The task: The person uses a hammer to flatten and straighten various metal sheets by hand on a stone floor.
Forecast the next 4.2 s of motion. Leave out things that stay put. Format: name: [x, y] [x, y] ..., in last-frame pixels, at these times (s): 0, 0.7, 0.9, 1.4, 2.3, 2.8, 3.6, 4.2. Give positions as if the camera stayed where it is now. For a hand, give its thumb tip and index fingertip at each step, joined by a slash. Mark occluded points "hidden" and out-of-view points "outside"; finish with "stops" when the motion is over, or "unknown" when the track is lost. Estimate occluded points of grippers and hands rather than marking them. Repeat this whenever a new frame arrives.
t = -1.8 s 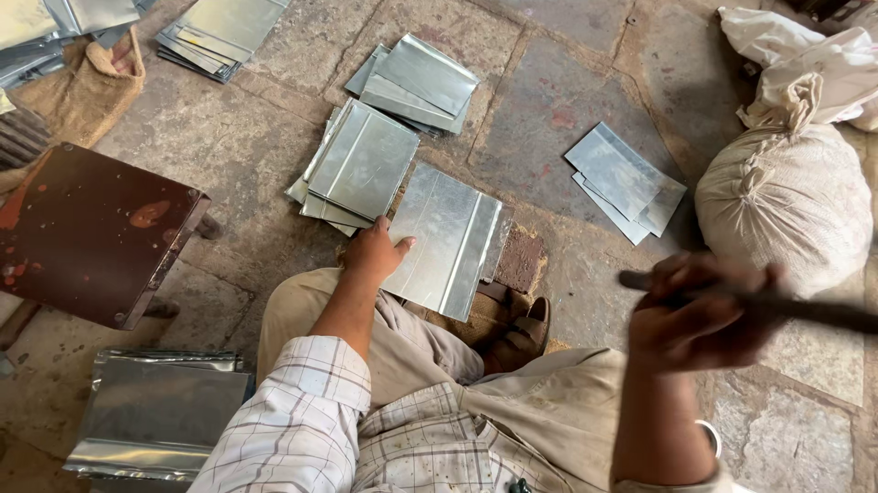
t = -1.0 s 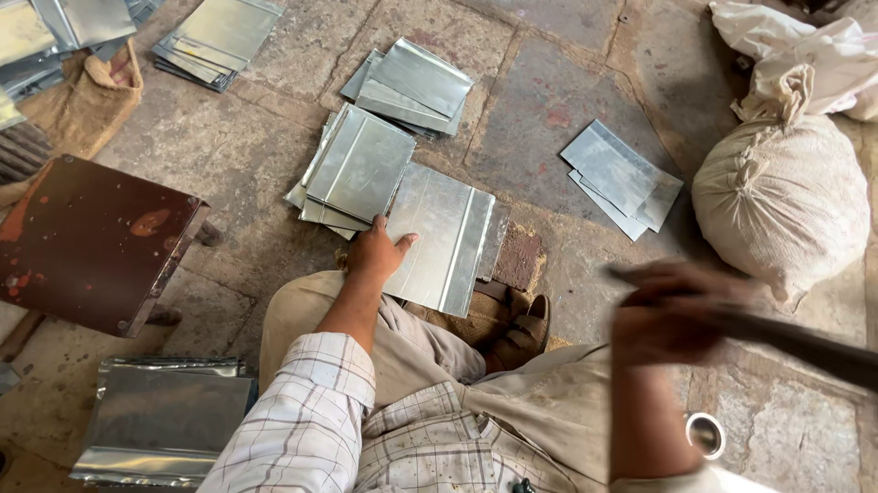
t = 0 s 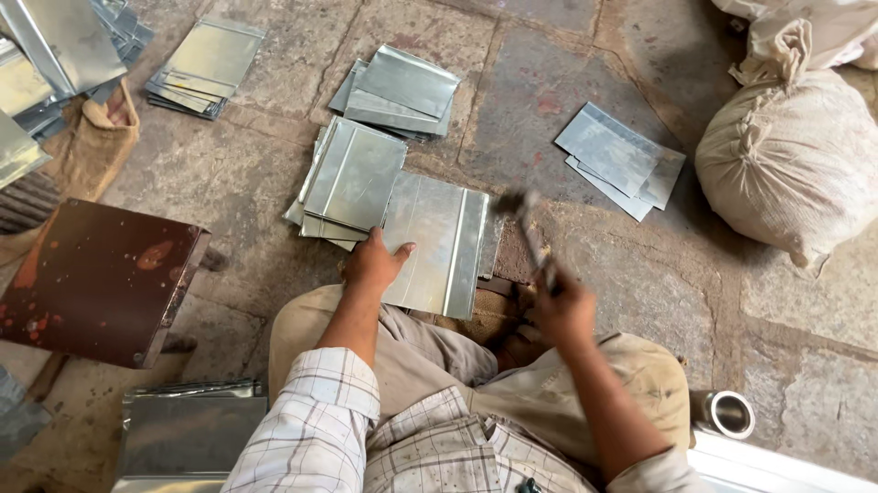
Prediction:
dark metal hammer: [531, 241] [527, 241] [661, 148] [529, 241] [683, 138] [525, 239] [561, 188] [525, 243]
right hand: [538, 276]/[545, 270] [527, 273]/[537, 256] [643, 212]/[640, 201] [530, 278]/[537, 268] [666, 203]/[652, 210] [528, 272]/[540, 254] [563, 243]/[573, 225] [531, 280]/[545, 260]

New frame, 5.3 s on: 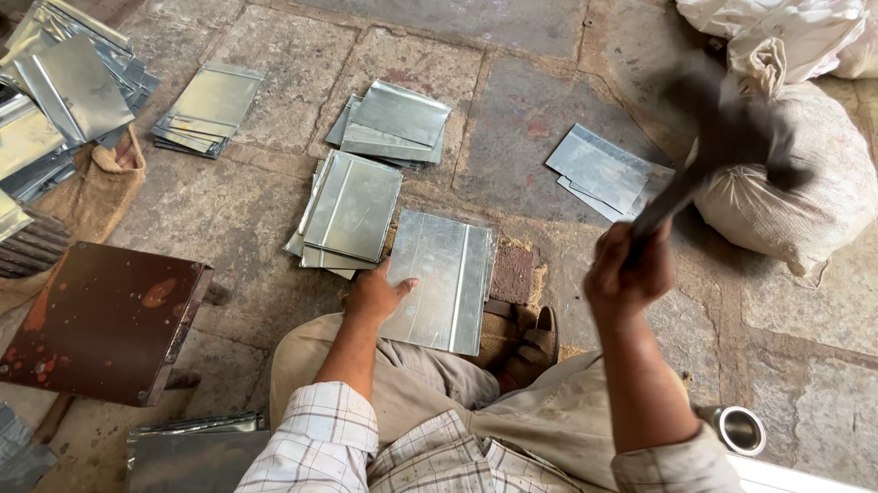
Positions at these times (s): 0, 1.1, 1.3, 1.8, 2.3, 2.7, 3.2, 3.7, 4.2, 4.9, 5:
dark metal hammer: [690, 181] [570, 250] [693, 187] [513, 220] [528, 236] [627, 123] [509, 234] [554, 244] [684, 146] [674, 150] [704, 224]
ridged galvanized metal sheet: [436, 282] [442, 277] [447, 273] [448, 280] [453, 278] [452, 277] [451, 278] [455, 278] stops
left hand: [419, 280]/[385, 255] [420, 271]/[383, 247] [423, 276]/[393, 248] [426, 277]/[396, 248] [428, 278]/[400, 251] [428, 277]/[399, 248] [427, 276]/[398, 247] [430, 275]/[402, 247] [430, 272]/[401, 246] [430, 267]/[388, 251] [430, 268]/[388, 253]
right hand: [622, 238]/[632, 224] [570, 296]/[574, 292] [654, 245]/[652, 243] [528, 260]/[538, 247] [529, 272]/[534, 260] [590, 216]/[597, 197] [531, 276]/[544, 252] [545, 286]/[543, 281] [605, 240]/[617, 221] [612, 244]/[616, 233] [608, 273]/[604, 267]

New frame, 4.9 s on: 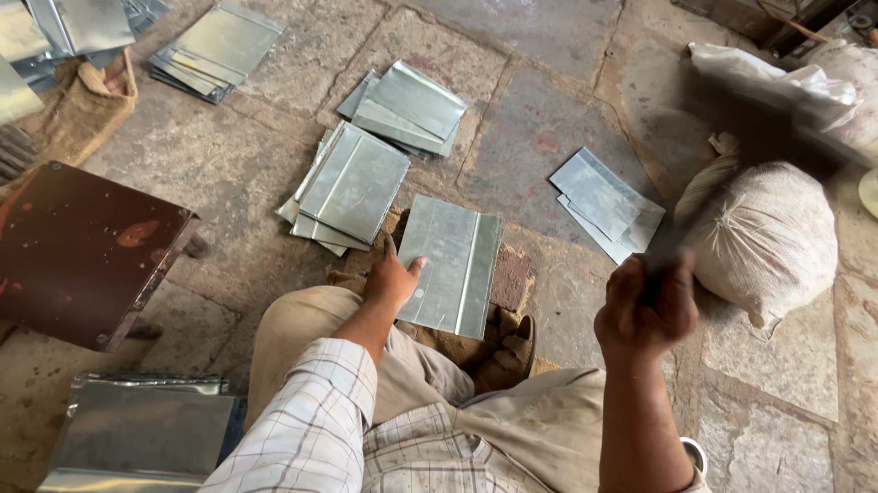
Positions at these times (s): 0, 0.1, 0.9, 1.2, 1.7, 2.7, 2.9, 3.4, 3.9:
dark metal hammer: [713, 199] [723, 273] [624, 297] [534, 260] [524, 287] [553, 247] [749, 219] [490, 276] [517, 283]
ridged galvanized metal sheet: [449, 266] [448, 266] [445, 261] [440, 259] [443, 255] [434, 246] [431, 240] [430, 237] [431, 232]
left hand: [425, 257]/[384, 231] [425, 258]/[384, 234] [419, 256]/[382, 238] [415, 252]/[381, 238] [416, 249]/[382, 237] [408, 242]/[383, 240] [404, 239]/[386, 243] [401, 236]/[381, 239] [399, 234]/[380, 236]
right hand: [632, 274]/[638, 264] [619, 300]/[618, 293] [570, 325]/[569, 320] [540, 304]/[548, 306] [529, 323]/[530, 317] [548, 302]/[559, 296] [675, 293]/[671, 281] [511, 323]/[519, 301] [513, 323]/[515, 307]

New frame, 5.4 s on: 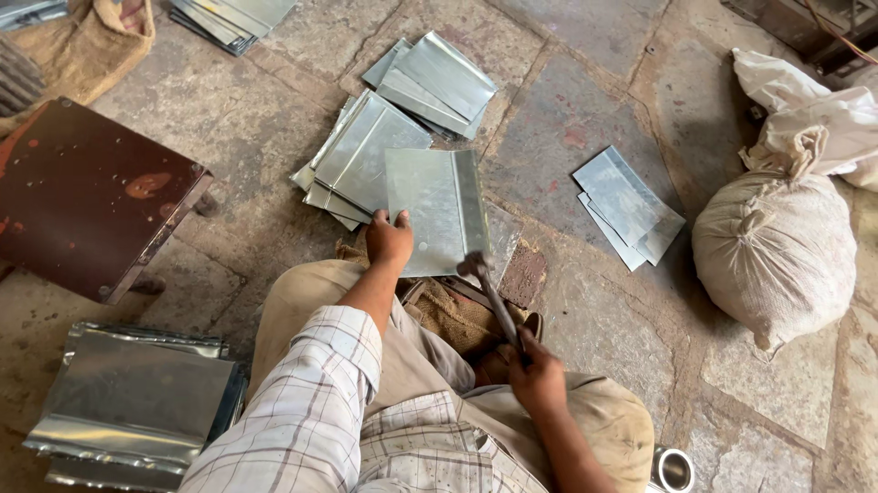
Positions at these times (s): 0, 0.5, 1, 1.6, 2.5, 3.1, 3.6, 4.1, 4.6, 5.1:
dark metal hammer: [497, 304] [498, 304] [753, 347] [658, 276] [514, 316] [714, 320] [614, 242] [509, 297] [533, 316] [523, 323]
ridged galvanized metal sheet: [436, 212] [435, 209] [437, 214] [439, 216] [441, 215] [439, 212] [441, 216] [439, 214] [437, 217] [477, 220]
left hand: [404, 211]/[391, 216] [404, 213]/[388, 215] [407, 214]/[390, 216] [408, 213]/[389, 211] [408, 211]/[389, 212] [408, 211]/[393, 216] [411, 212]/[393, 213] [411, 212]/[395, 215] [406, 215]/[394, 216] [437, 222]/[430, 213]
right hand: [514, 350]/[519, 333] [513, 344]/[521, 327] [623, 348]/[636, 330] [601, 327]/[611, 318] [528, 352]/[535, 325] [602, 336]/[603, 330] [589, 308]/[601, 296] [518, 344]/[531, 325] [522, 336]/[519, 338] [514, 334]/[509, 334]

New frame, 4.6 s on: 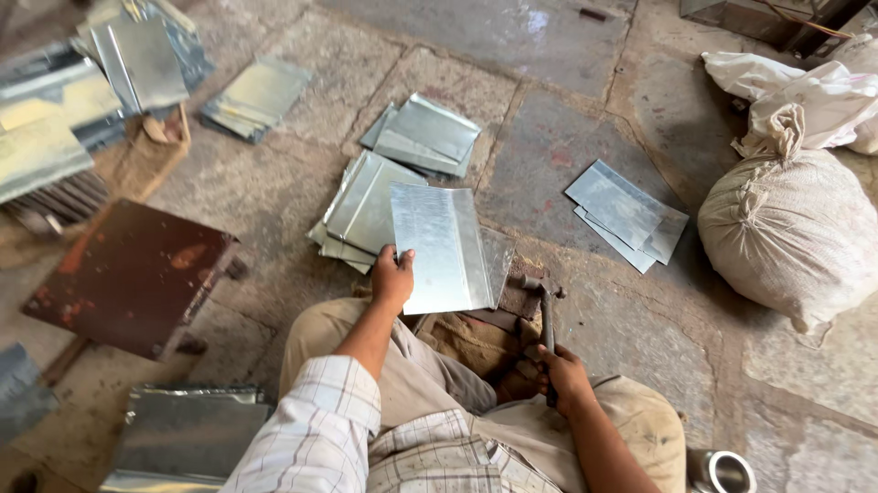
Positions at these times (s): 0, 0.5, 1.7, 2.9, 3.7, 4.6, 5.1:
dark metal hammer: [547, 326] [541, 335] [545, 336] [550, 269] [608, 218] [744, 289] [527, 267]
ridged galvanized metal sheet: [440, 249] [466, 242] [426, 236] [447, 236] [449, 239] [449, 243] [448, 250]
left hand: [413, 252]/[403, 255] [431, 248]/[424, 242] [416, 269]/[390, 259] [433, 254]/[402, 251] [434, 256]/[405, 257] [432, 259]/[404, 259] [429, 262]/[399, 257]
right hand: [539, 347]/[539, 350] [533, 347]/[529, 348] [541, 345]/[537, 350] [551, 303]/[555, 301] [596, 269]/[590, 262] [688, 294]/[685, 292] [544, 297]/[547, 280]

